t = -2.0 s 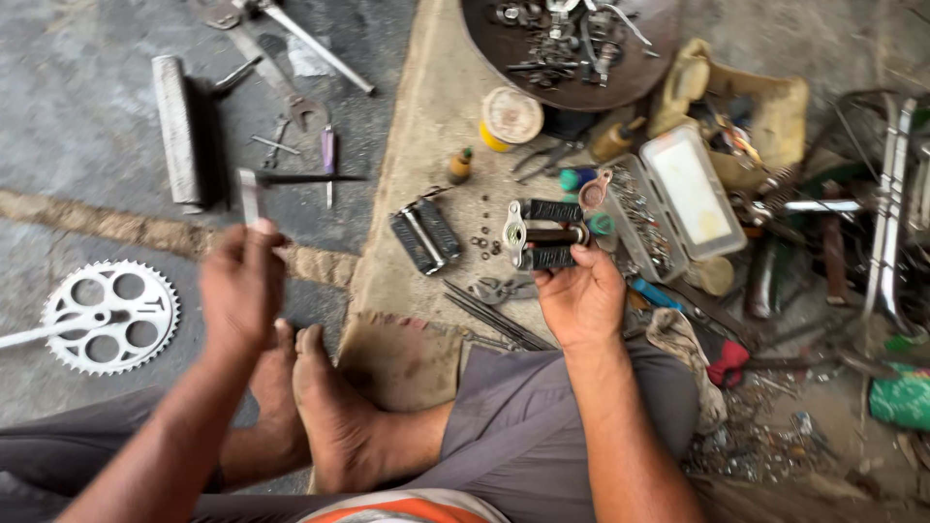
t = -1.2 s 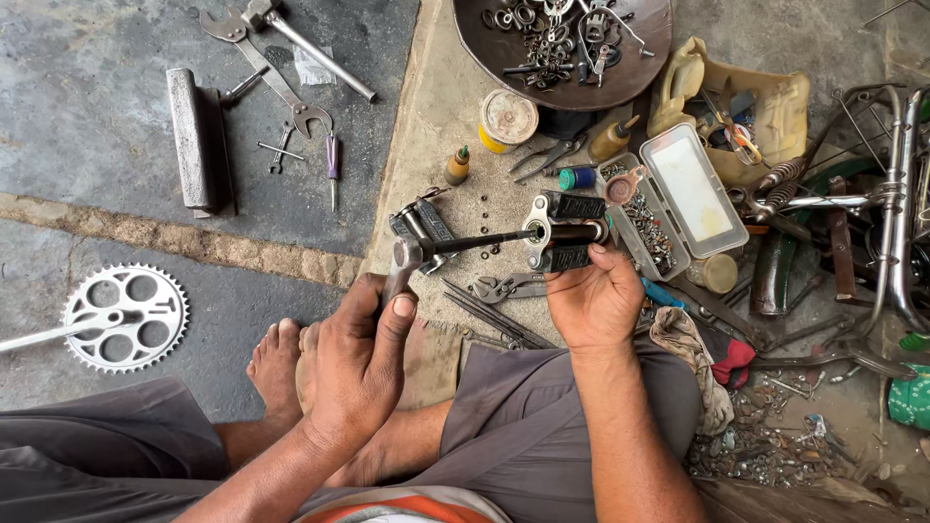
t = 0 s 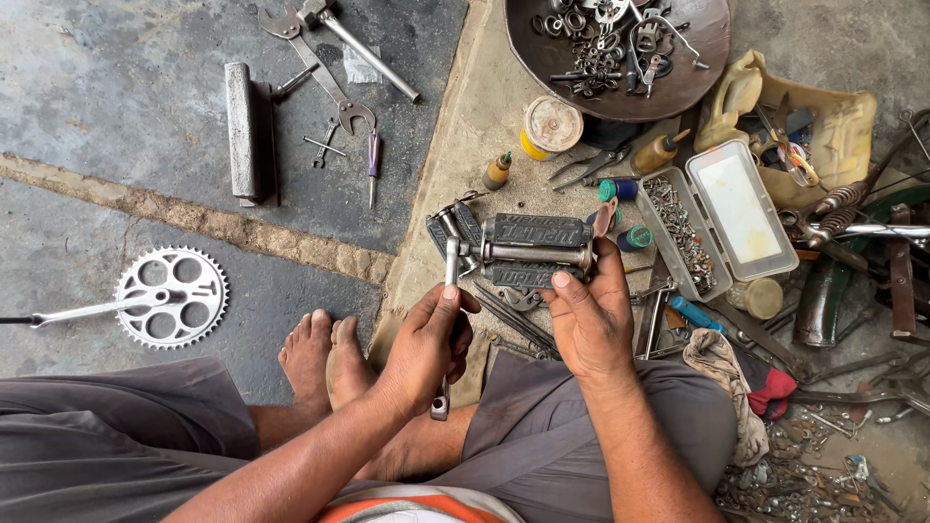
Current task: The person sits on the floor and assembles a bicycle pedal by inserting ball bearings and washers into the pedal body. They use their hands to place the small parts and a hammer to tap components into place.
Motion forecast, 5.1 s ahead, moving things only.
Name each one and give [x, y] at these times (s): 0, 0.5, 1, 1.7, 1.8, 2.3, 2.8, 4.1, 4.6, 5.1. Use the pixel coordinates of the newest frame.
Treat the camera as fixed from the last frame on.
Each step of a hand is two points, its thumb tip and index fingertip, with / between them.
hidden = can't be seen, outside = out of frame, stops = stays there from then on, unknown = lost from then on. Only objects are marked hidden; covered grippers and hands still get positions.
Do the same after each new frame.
black bicycle pedal with metal end plates: [538, 251] [518, 254] [471, 287] [447, 313] [453, 312] [460, 311] [468, 310] [441, 315] [451, 309] [434, 306]
steel crank arm with pedal spindle: [448, 312] [449, 312] [438, 330] [456, 355] [461, 347] stops
small dark metal ring nut: hidden hidden hidden hidden hidden [410, 355] [410, 355] [410, 355] [406, 306] [401, 245]
left hand: [450, 289]/[474, 312] [449, 287]/[471, 314] [461, 319]/[454, 310] [472, 331]/[455, 337] [466, 338]/[446, 340] [415, 373]/[397, 283] [475, 323]/[467, 290] [416, 355]/[396, 334] [409, 342]/[408, 345] [375, 230]/[387, 239]
right hand: [558, 277]/[584, 219] [539, 279]/[563, 235] [481, 309]/[487, 269] [468, 319]/[461, 293] [468, 318]/[461, 292] [547, 260]/[540, 246] [535, 263]/[534, 256] [470, 319]/[467, 310] [469, 315]/[468, 304] [471, 316]/[464, 303]

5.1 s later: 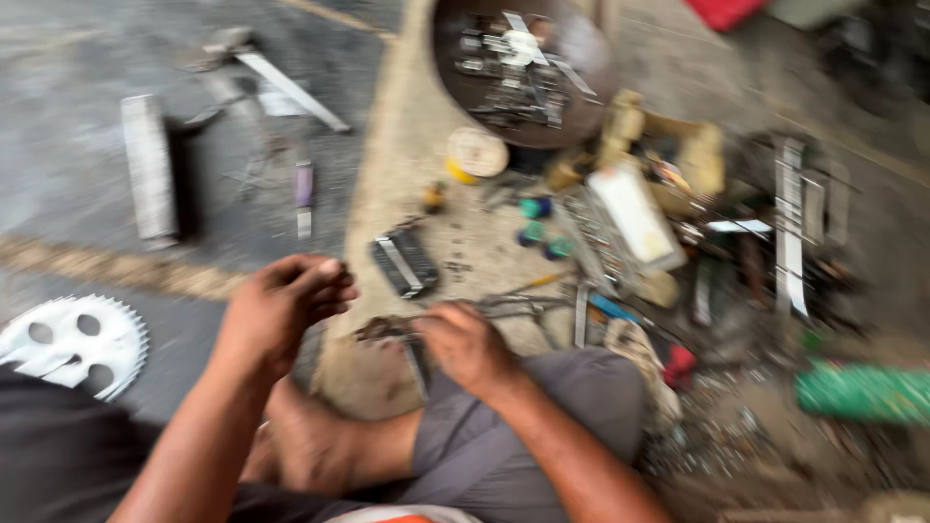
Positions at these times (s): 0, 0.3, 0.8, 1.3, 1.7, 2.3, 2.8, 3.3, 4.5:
black bicycle pedal with metal end plates: [389, 330] [394, 329] [409, 327] [414, 325] [405, 329] [390, 323] [391, 320] [384, 319] [373, 334]
small dark metal ring nut: [343, 275] [353, 273] [375, 267] [423, 265] [413, 263] hidden hidden hidden hidden
left hand: [326, 262]/[338, 269] [346, 268]/[353, 274] [374, 255]/[382, 264] [400, 257]/[412, 261] [385, 257]/[397, 262] [346, 236]/[353, 246] [350, 238]/[359, 247] [351, 236]/[359, 245] [335, 249]/[341, 240]
right hand: [426, 335]/[419, 323] [419, 340]/[417, 329] [423, 349]/[417, 334] [419, 339]/[418, 321] [414, 342]/[423, 322] [423, 339]/[411, 322] [415, 341]/[417, 323] [406, 355]/[434, 343] [386, 402]/[388, 406]

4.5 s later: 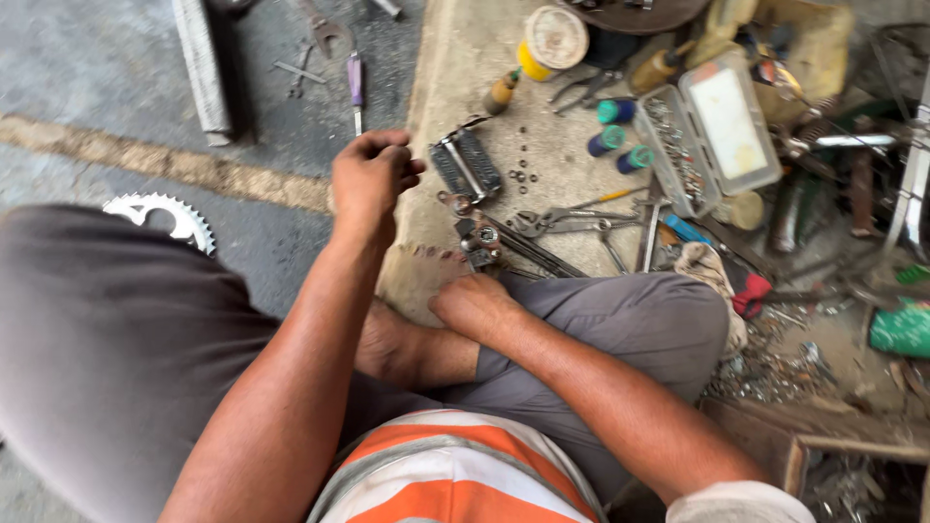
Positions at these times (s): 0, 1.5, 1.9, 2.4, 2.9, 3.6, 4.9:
small steel bearing cone nut: hidden [539, 264] [538, 269] [554, 260] [563, 237] [490, 232] hidden
left hand: [403, 140]/[409, 131] [532, 266]/[536, 261] [526, 269]/[537, 269] [527, 274]/[533, 278] [533, 444]/[532, 426] [356, 198]/[370, 194] [411, 180]/[419, 183]
right hand: [446, 308]/[448, 313] [551, 273]/[549, 258] [542, 285]/[542, 253] [562, 276]/[553, 249] [567, 249]/[559, 227] [494, 243]/[493, 221] [445, 166]/[440, 149]

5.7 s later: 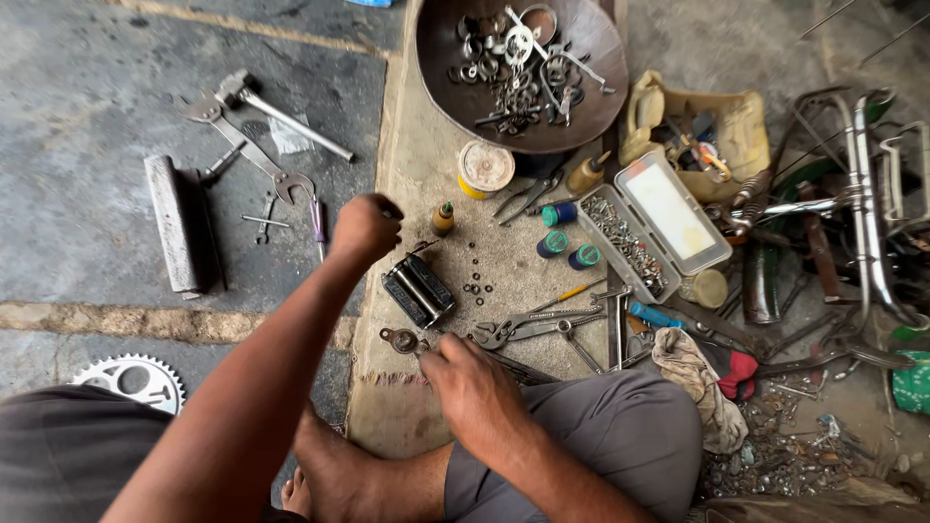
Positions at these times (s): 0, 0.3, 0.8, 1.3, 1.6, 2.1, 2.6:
black bicycle pedal with metal end plates: [413, 344] [416, 314] [401, 321] [391, 363] [398, 373] [382, 390] [378, 384]
left hand: [403, 220]/[402, 213] [423, 202]/[426, 193] [372, 278]/[382, 268] [403, 353]/[420, 319] [415, 353]/[426, 338] [419, 360]/[428, 340] [419, 363]/[428, 338]

